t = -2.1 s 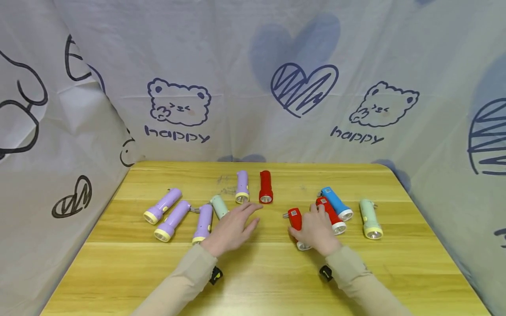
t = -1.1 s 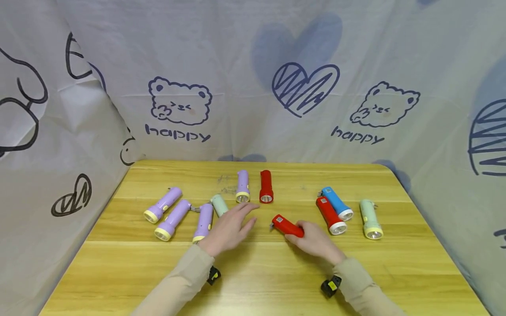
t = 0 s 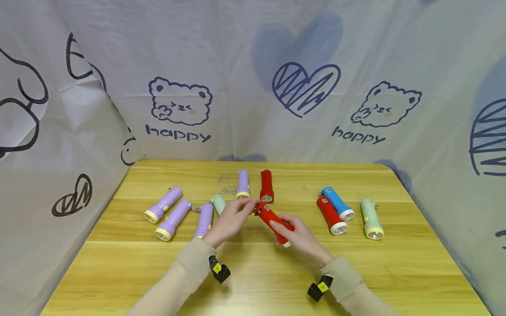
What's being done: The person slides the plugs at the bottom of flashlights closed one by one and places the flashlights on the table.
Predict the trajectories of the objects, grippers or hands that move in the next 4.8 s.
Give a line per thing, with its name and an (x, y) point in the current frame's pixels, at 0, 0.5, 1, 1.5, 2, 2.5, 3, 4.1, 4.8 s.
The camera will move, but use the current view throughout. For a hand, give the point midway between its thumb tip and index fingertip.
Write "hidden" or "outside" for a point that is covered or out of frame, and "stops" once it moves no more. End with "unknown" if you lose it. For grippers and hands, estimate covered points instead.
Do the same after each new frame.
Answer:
left hand: (257, 198) (260, 199) (262, 199) (264, 203) (261, 200) (262, 201) (263, 201) (262, 202) (267, 215)

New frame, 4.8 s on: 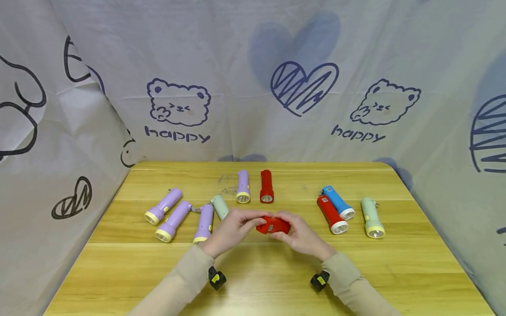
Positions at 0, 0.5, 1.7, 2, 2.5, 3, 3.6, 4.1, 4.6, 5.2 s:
red flashlight with white rim: (274, 226) (273, 227) (266, 237) (265, 233) (276, 217) (288, 193) (291, 185) (289, 190) (292, 187) (294, 187)
left hand: (266, 215) (265, 215) (260, 213) (258, 205) (250, 199) (250, 205) (245, 206) (243, 207) (241, 206) (239, 206)
right hand: (266, 223) (266, 225) (266, 240) (265, 237) (274, 221) (283, 199) (287, 188) stops

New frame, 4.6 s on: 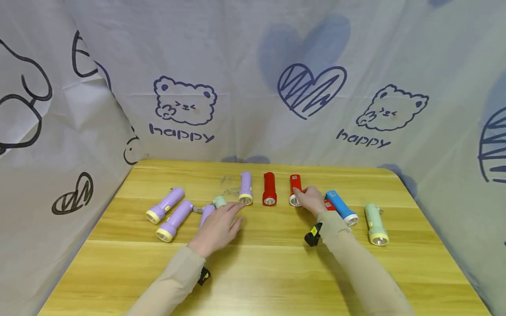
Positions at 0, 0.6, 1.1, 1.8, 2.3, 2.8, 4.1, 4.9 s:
pale green flashlight: (223, 210) (223, 210) (223, 210) (223, 210) (223, 210) (227, 213) (233, 209) (243, 203)
left hand: (243, 208) (242, 208) (236, 207) (225, 200) (233, 202) (237, 205) (242, 207) (243, 195)
right hand: (293, 192) (293, 191) (294, 188) (277, 190) (274, 199) (272, 204) (271, 207) (275, 200)

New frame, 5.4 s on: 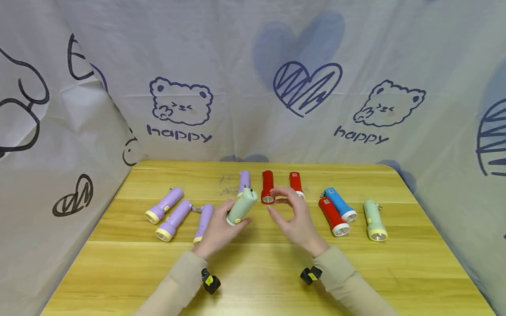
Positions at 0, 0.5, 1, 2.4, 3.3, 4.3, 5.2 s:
pale green flashlight: (241, 207) (247, 209) (250, 209) (251, 209) (253, 211) (254, 215) (257, 219)
left hand: (247, 210) (247, 209) (248, 209) (249, 210) (254, 211) (255, 213) (259, 221)
right hand: (267, 197) (257, 202) (257, 200) (260, 200) (261, 199) (261, 205) (267, 204)

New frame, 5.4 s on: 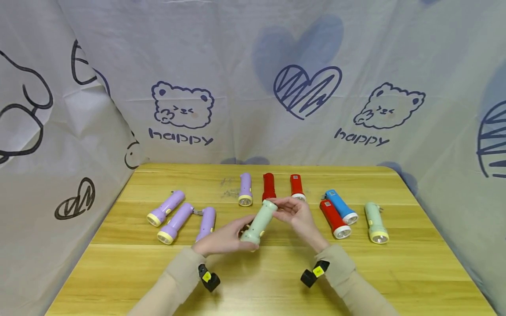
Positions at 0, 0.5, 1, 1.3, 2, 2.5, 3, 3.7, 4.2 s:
pale green flashlight: (259, 224) (256, 218) (230, 188) (226, 183) (221, 188) stops
left hand: (260, 226) (253, 217) (232, 189) (226, 183) (226, 194) (224, 195) (222, 196) stops
right hand: (269, 205) (269, 198) (278, 200) (277, 202) (277, 209) stops

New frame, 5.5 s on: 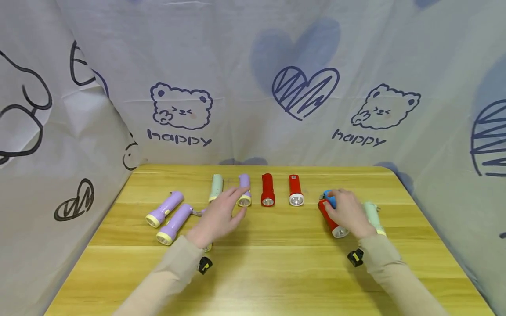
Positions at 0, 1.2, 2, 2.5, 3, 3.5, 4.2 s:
red flashlight with white rim: (333, 219) (332, 218) (333, 218) (332, 218) (331, 217) (332, 219) (317, 207)
blue flashlight: (338, 205) (347, 204) (355, 203) stops
left hand: (247, 196) (251, 205) (251, 206) (253, 207) (253, 208) (255, 207) (256, 202)
right hand: (321, 197) (318, 202) (322, 202) (320, 205) (321, 216) (324, 217) (307, 204)

